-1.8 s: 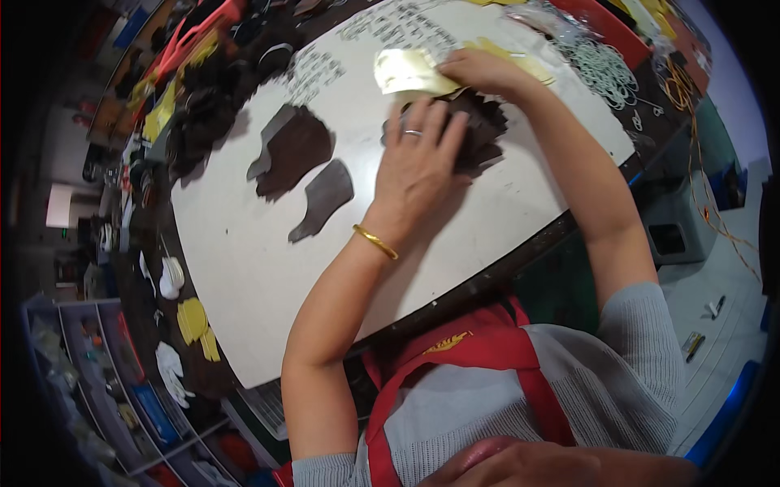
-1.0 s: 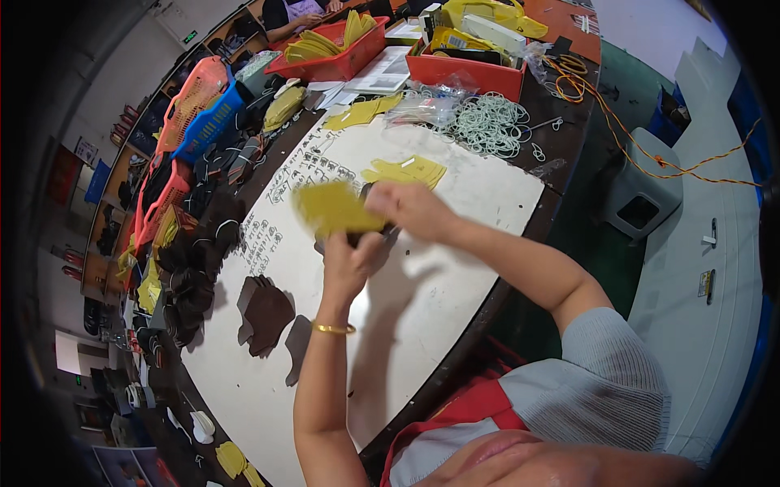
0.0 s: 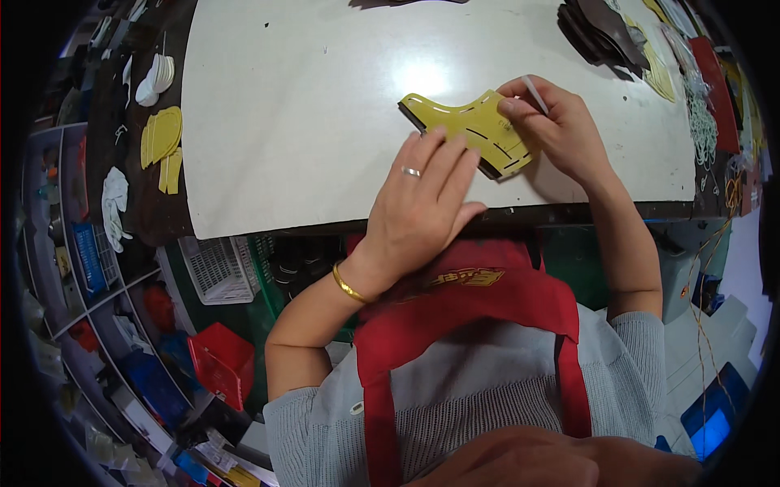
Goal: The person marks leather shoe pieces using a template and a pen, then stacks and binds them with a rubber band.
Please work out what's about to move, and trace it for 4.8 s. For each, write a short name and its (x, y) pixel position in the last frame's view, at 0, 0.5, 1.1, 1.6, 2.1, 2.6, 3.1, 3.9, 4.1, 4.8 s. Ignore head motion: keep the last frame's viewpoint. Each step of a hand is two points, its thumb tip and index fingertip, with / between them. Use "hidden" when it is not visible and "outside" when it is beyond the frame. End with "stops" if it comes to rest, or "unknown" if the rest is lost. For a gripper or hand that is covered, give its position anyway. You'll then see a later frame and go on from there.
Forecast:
yellow slotted template: (475, 129) (468, 133) (473, 136) (473, 138) (476, 138) (474, 136) (471, 133) (586, 83) (591, 87) (495, 134)
thin white marking pen: (535, 95) (513, 119) (532, 107) (528, 61) (500, 96) (578, 152) (553, 159) (632, 108) (648, 97) (568, 118)
brown leather shoe piece: (469, 152) hidden hidden hidden hidden hidden hidden (573, 105) (579, 112) (586, 90)
brown leather shoe piece: hidden hidden hidden hidden hidden hidden hidden (435, 0) (435, 0) (453, 151)
left hand: (475, 207)/(471, 153) (454, 176)/(463, 149) (445, 170)/(482, 156) (470, 197)/(481, 166) (475, 195)/(485, 172) (470, 187)/(482, 168) (466, 186)/(481, 165) outside (465, 5)/outside (482, 212)/(488, 180)
right hand: (504, 103)/(503, 101) (496, 118)/(500, 107) (517, 135)/(519, 115) (488, 74)/(480, 76) (475, 95)/(496, 94) (528, 150)/(536, 152) (509, 158)/(514, 154) (620, 86)/(620, 87) (628, 87)/(621, 82) (534, 116)/(529, 110)

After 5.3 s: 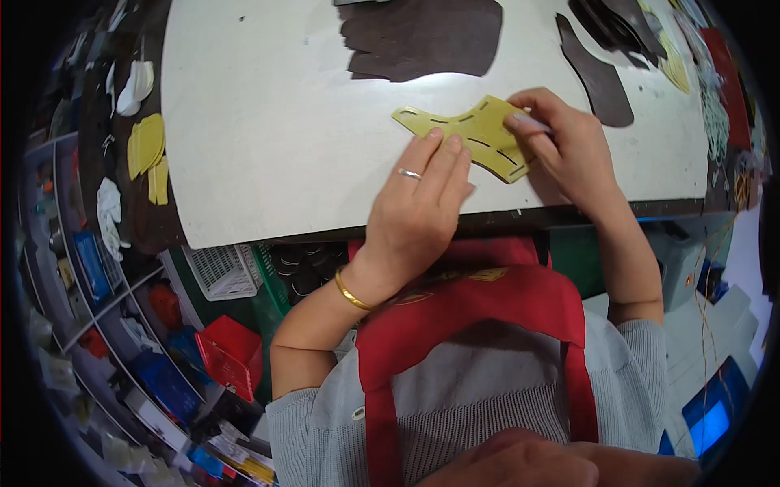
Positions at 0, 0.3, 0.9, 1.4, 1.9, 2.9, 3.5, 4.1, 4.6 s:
yellow slotted template: (475, 134) (479, 133) (462, 138) (467, 134) (477, 137) (478, 134) (486, 133) (573, 96) (475, 147)
thin white marking pen: (531, 124) (553, 111) (462, 78) (552, 113) (518, 89) (596, 136) (538, 84) (658, 108) (522, 127)
brown leather shoe piece: (433, 49) (433, 49) (433, 49) (433, 49) (433, 49) (433, 49) (433, 49) (490, 146) (454, 129)
left hand: (464, 189)/(463, 153) (449, 174)/(474, 151) (472, 192)/(489, 165) (473, 191)/(493, 164) (473, 191)/(495, 166) (471, 186)/(493, 166) (472, 176)/(489, 159) (472, 200)/(488, 169) (479, 220)/(473, 169)
right hand: (511, 120)/(513, 104) (528, 131)/(533, 103) (410, 99)/(418, 90) (492, 122)/(507, 119) (464, 93)/(479, 96) (562, 126)/(559, 126) (531, 95)/(529, 92) (631, 96)/(620, 83) (502, 128)/(509, 112)

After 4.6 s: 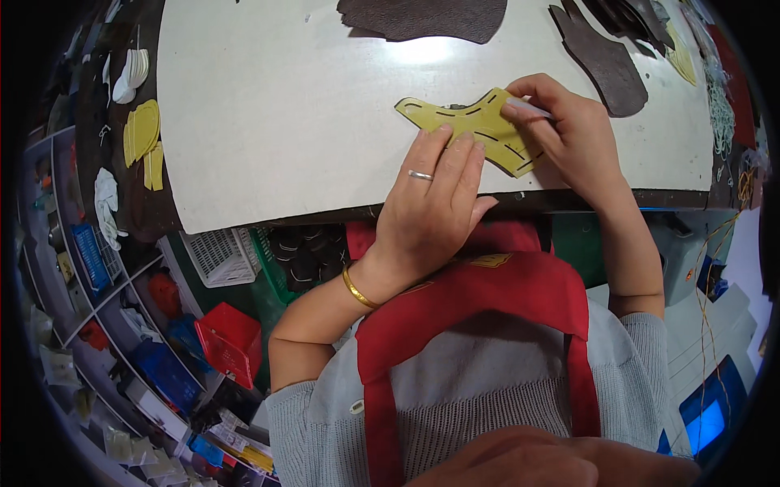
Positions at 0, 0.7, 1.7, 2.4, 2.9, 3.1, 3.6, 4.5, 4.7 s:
thin white marking pen: (529, 108) (548, 118) (562, 80) (493, 57) (577, 104) (543, 147) (595, 149) (613, 106) (623, 96)
left hand: (483, 203)/(478, 149) (455, 168)/(488, 140) (486, 189)/(508, 158) (487, 191)/(506, 157) (487, 186)/(502, 156) (485, 187)/(497, 157) (484, 178)/(510, 151) (475, 171)/(499, 149) (480, 164)/(493, 149)
right hand: (508, 108)/(515, 93) (526, 122)/(538, 101) (553, 78)/(551, 73) (412, 94)/(441, 78) (504, 103)/(523, 97) (497, 141)/(523, 134) (544, 134)/(558, 139) (612, 82)/(589, 101) (597, 79)/(573, 88)

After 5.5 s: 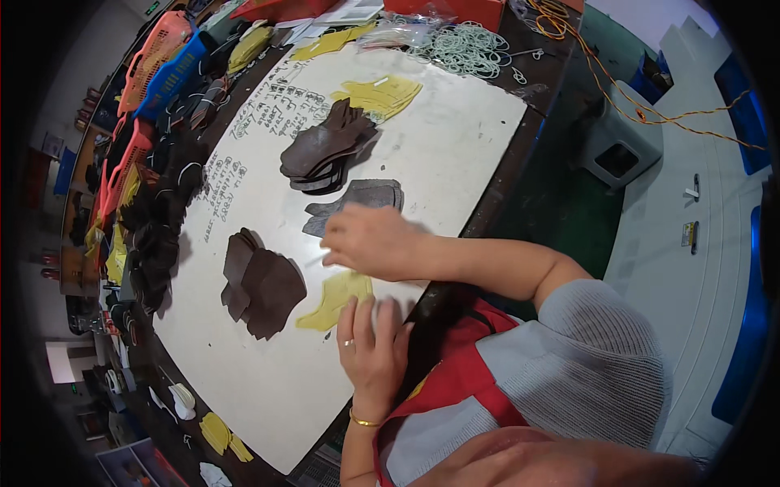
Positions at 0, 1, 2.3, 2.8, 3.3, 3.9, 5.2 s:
yellow slotted template: (338, 300) (323, 319) (323, 319) (339, 332) (309, 261) (332, 343) (329, 353)
thin white marking pen: (329, 252) hidden (359, 345) (327, 300) (333, 296) (342, 291) (306, 327)
brown leather shoe piece: (275, 296) (275, 296) (275, 296) (275, 291) (312, 306) hidden hidden
left hand: (400, 330)/(385, 306) (393, 328)/(395, 316) (393, 400)/(408, 404) (292, 321)/(285, 306) (326, 338)/(320, 322) unknown
right hand: (333, 258)/(335, 248) (424, 39)/(431, 37) (350, 315)/(359, 340) (374, 318)/(347, 291) (333, 229)/(331, 223) (338, 306)/(336, 296) (301, 351)/(311, 341)

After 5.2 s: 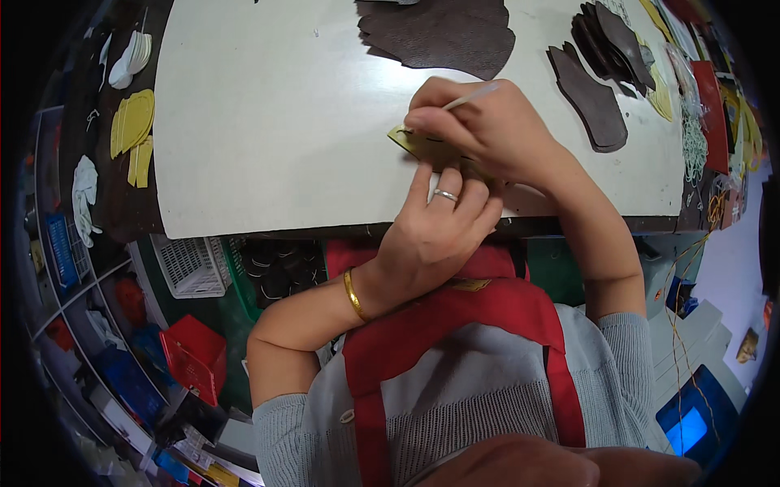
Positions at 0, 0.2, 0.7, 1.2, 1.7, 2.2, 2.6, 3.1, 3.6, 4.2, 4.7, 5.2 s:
yellow slotted template: (448, 155) (450, 153) (464, 147) (472, 149) (527, 115) (487, 139) (480, 145) (480, 144) (470, 146) (476, 142) (485, 143) (503, 132)
thin white marking pen: (458, 102) (468, 121) (544, 184) (531, 230) (548, 175) (560, 123) (532, 140) (550, 136) (469, 86) (540, 181) (543, 223) (553, 136)
brown leather shoe piece: hidden hidden hidden hidden (539, 160) (594, 100) stops
brown leather shoe piece: (448, 44) (448, 44) (448, 44) (448, 44) (448, 44) (501, 174) (491, 180) hidden hidden hidden hidden (516, 172)
left hand: (484, 222)/(487, 188) (481, 222)/(490, 188) (479, 214)/(488, 183) (475, 216)/(484, 185) (476, 157)/(487, 140) (472, 222)/(480, 171) (466, 213)/(467, 163) (458, 185)/(487, 164) (470, 198)/(475, 180) (464, 189)/(479, 168) (461, 189)/(499, 166) (466, 153)/(487, 130)
right hand: (419, 114)/(429, 116) (434, 128)/(453, 116) (506, 169)/(520, 166) (507, 185)/(524, 191) (573, 122)/(565, 113) (532, 118)/(529, 108) (517, 131)/(520, 119) (540, 132)/(550, 116) (427, 100)/(436, 96) (505, 173)/(521, 167) (515, 187)/(523, 186) (555, 128)/(548, 117)

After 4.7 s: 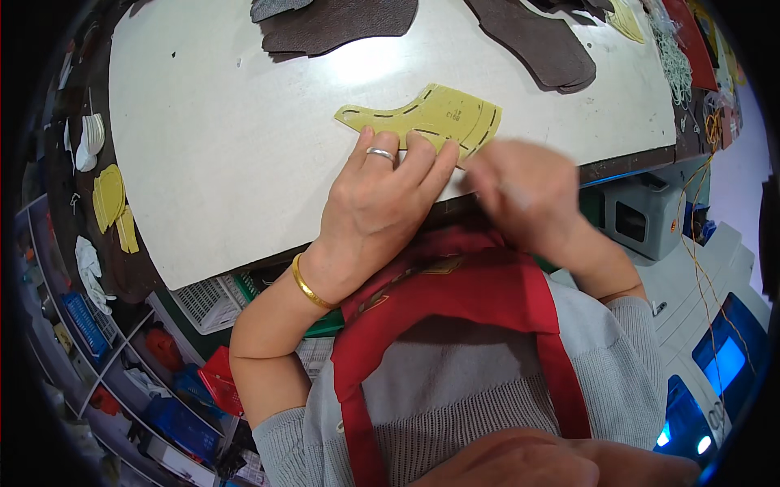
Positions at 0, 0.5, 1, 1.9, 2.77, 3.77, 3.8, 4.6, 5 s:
yellow slotted template: (429, 121) (443, 103) (459, 107) (425, 136) (429, 137) (428, 133) (424, 132) (430, 128) (431, 129)
thin white marking pen: (509, 191) (503, 90) (556, 78) (494, 95) (503, 79) (471, 79) (465, 89) (484, 100) (491, 104)
brown leather shoe piece: hidden (468, 142) (539, 34) (539, 34) (539, 34) (539, 34) (539, 34) hidden hidden
brown leather shoe piece: hidden (349, 17) (424, 145) (395, 125) (399, 126) (397, 123) (394, 124) (542, 39) (542, 39)
brown leather shoe piece: hidden hidden (389, 53) (389, 53) (389, 53) (389, 53) (389, 53) (397, 119) (437, 158)
left hand: (415, 176)/(448, 141) (408, 138)/(421, 108) (432, 202)/(430, 161) (412, 185)/(433, 154) (441, 198)/(441, 167) (431, 182)/(438, 157) (428, 181)/(434, 156) (429, 200)/(415, 154) (433, 201)/(414, 153)
right hand: (468, 160)/(478, 156) (500, 82)/(493, 72) (515, 74)/(506, 61) (483, 114)/(490, 83) (431, 98)/(455, 84) (471, 84)/(477, 84) (466, 90)/(476, 90) (466, 100)/(464, 89) (468, 101)/(464, 88)

